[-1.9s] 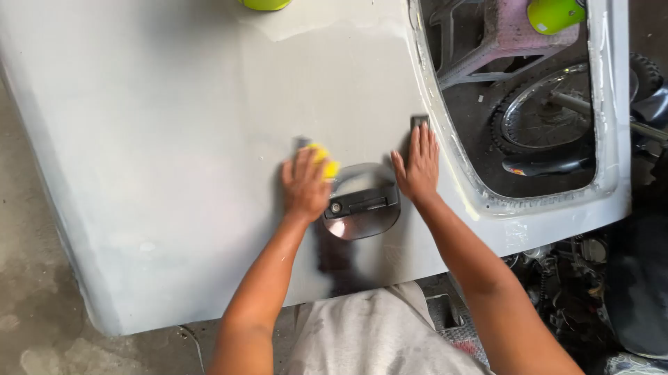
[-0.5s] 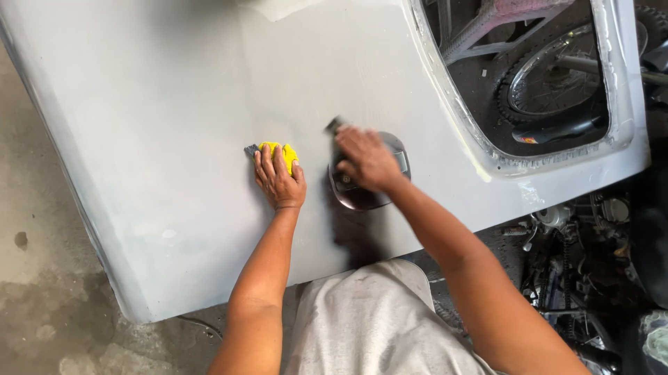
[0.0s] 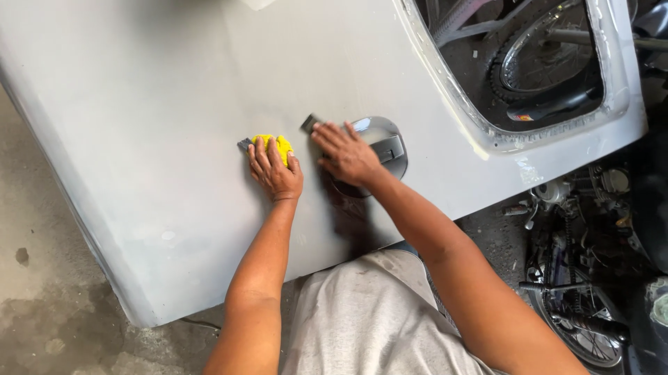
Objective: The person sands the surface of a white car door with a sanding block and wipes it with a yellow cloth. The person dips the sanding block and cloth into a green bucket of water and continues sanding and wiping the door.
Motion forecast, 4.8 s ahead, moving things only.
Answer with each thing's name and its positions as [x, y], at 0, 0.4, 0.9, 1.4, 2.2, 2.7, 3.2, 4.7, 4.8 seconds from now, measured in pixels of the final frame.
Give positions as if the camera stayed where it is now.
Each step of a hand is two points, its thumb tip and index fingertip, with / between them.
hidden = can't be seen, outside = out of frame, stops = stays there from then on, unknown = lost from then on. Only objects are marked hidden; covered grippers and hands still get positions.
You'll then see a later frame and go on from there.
dark sanding block: [313, 127] [400, 129] [396, 117] [391, 88] [395, 96] [430, 132] [432, 179] [379, 113] [376, 116]
yellow and gray cloth: [269, 149] [270, 148] [297, 139] [301, 142] [365, 177] [366, 181] [365, 186] [444, 162] [445, 163]
left hand: [290, 154]/[270, 138] [292, 152]/[272, 137] [318, 146]/[301, 129] [320, 149]/[305, 133] [378, 194]/[372, 172] [376, 199]/[374, 173] [372, 207]/[373, 181] [394, 146]/[394, 118] [392, 146]/[390, 117]
right hand: [319, 163]/[313, 132] [391, 160]/[408, 127] [387, 155]/[395, 122] [374, 129]/[388, 94] [381, 132]/[392, 98] [413, 166]/[425, 135] [418, 212]/[427, 181] [443, 187]/[432, 168] [447, 189]/[438, 166]

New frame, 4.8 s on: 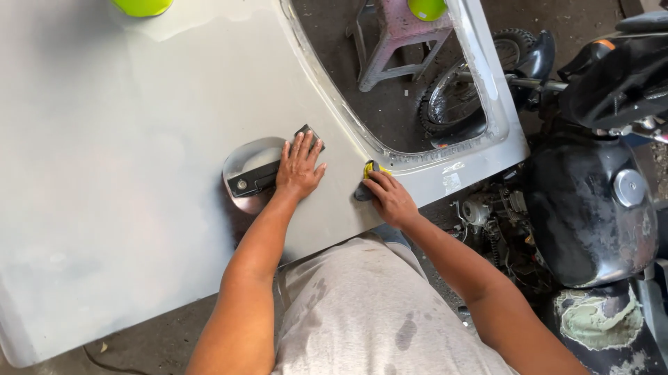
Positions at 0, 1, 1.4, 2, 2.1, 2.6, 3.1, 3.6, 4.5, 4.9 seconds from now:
dark sanding block: [308, 139] [301, 107] [311, 97] [273, 118] [307, 144] [329, 183] [276, 109] [294, 92] [301, 121] [350, 191]
yellow and gray cloth: [372, 178] [376, 176] [377, 177] [376, 178] [369, 177] [303, 88] [383, 177] [382, 180] stops
left hand: [325, 166]/[320, 139] [326, 138]/[319, 111] [329, 121]/[322, 96] [300, 144]/[285, 117] [326, 178]/[317, 146] [344, 214]/[339, 184] [309, 136]/[295, 110] [321, 114]/[310, 92] [320, 157]/[318, 131] [352, 224]/[356, 194]
right hand: [376, 202]/[365, 181] [377, 203]/[369, 180] [378, 203]/[371, 180] [375, 201]/[369, 178] [367, 201]/[362, 181] [300, 104]/[291, 88] [379, 199]/[371, 179] stops

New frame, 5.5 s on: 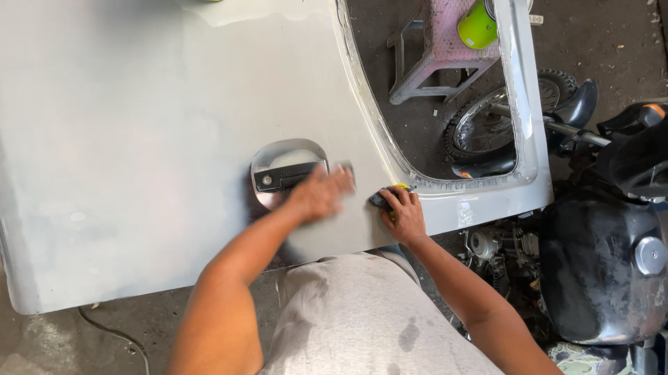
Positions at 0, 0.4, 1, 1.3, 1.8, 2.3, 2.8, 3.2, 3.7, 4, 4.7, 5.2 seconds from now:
dark sanding block: [343, 175] [360, 204] [358, 173] [336, 139] [348, 204] [342, 137] [358, 152] [360, 154] [361, 151] [300, 94] [373, 146] [360, 151]
yellow and gray cloth: [390, 197] [390, 197] [390, 196] [390, 192] [328, 111] [407, 207] [395, 196] [395, 196] [395, 196] [395, 197] [402, 201] [414, 195]
left hand: [341, 207]/[354, 184] [352, 229]/[362, 201] [347, 206]/[364, 182] [352, 173]/[346, 143] [355, 239]/[357, 211] [359, 165]/[353, 138] [360, 177]/[361, 149] [370, 191]/[372, 162] [372, 184]/[370, 155] [341, 122]/[326, 95] [378, 184]/[382, 152] [371, 187]/[371, 154]
right hand: [384, 212]/[382, 190] [385, 212]/[383, 191] [385, 212]/[383, 191] [387, 212]/[381, 193] [331, 137]/[317, 118] [400, 223]/[394, 203] [392, 214]/[384, 195] [392, 214]/[384, 194] [391, 214]/[385, 195] [390, 215]/[384, 196] [398, 215]/[399, 195] [412, 200]/[420, 184]

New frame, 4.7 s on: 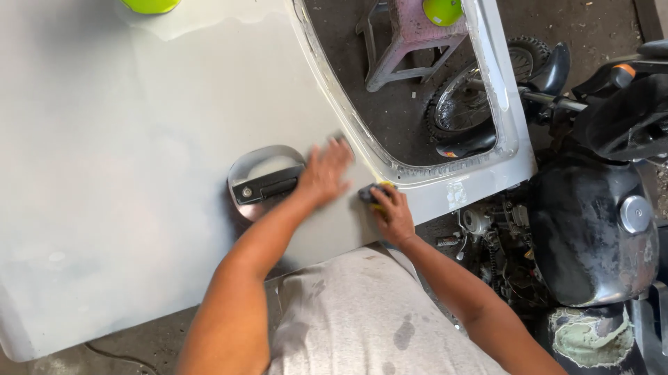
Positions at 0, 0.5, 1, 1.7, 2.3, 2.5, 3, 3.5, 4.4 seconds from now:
dark sanding block: [339, 145] [327, 152] [358, 213] [317, 200] [352, 185] [379, 220] [378, 216] [418, 197] [401, 192]
yellow and gray cloth: [376, 196] [387, 188] [399, 195] [442, 192] [440, 198] [434, 201] [407, 201] [496, 176] [488, 173]
left hand: [350, 183]/[349, 150] [343, 186]/[338, 154] [355, 247]/[360, 215] [350, 224]/[335, 198] [378, 217]/[365, 185] [386, 256]/[387, 225] [388, 254]/[382, 223] [443, 228]/[428, 200] [423, 218]/[411, 195]
right hand: [374, 210]/[372, 190] [386, 194]/[392, 176] [392, 205]/[401, 186] [438, 202]/[446, 182] [433, 212]/[447, 186] [430, 216]/[442, 191] [413, 216]/[409, 194] [492, 187]/[506, 166] [481, 178]/[495, 160]

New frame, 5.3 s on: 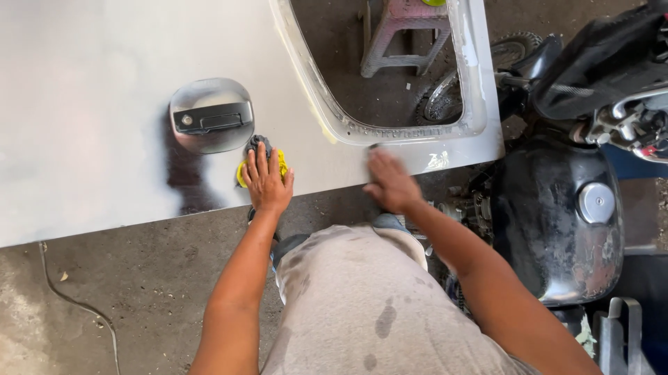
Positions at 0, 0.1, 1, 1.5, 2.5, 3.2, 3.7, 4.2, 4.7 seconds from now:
dark sanding block: [376, 154] [441, 143] [341, 155] [406, 151] [444, 137] [445, 134] [453, 133] [391, 144] [372, 152]
yellow and gray cloth: [261, 160] [261, 158] [283, 155] [283, 149] [285, 143] [285, 150] stops
left hand: [291, 169]/[273, 147] [291, 168]/[274, 147] [309, 168]/[300, 146] [308, 160]/[299, 138] [313, 154]/[297, 134] stops
right hand: [365, 186]/[372, 155] [412, 156]/[434, 138] [330, 194]/[336, 158] [376, 171]/[401, 148] [411, 163]/[428, 140] [416, 155]/[440, 133] [424, 155]/[435, 138] [381, 177]/[384, 148] [371, 187]/[371, 158]

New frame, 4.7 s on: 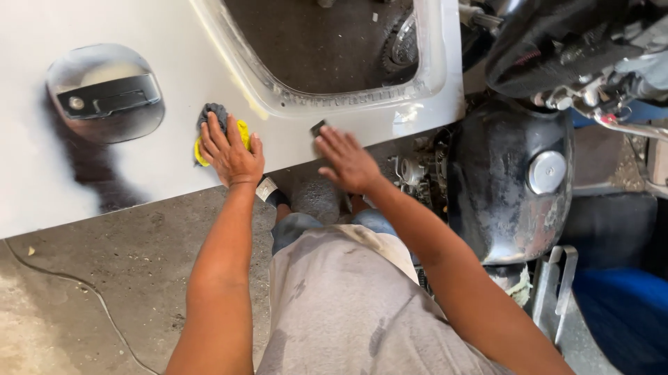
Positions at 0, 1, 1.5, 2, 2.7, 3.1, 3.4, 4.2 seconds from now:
dark sanding block: [320, 130] [351, 121] [367, 116] [386, 109] [351, 105] [382, 108] [331, 117] [279, 115]
right hand: [319, 171]/[319, 137] [334, 164]/[348, 128] [339, 153]/[358, 119] [353, 135]/[378, 109] [337, 130]/[352, 104] [385, 126]/[375, 107] [335, 126]/[328, 113] [282, 131]/[274, 113]

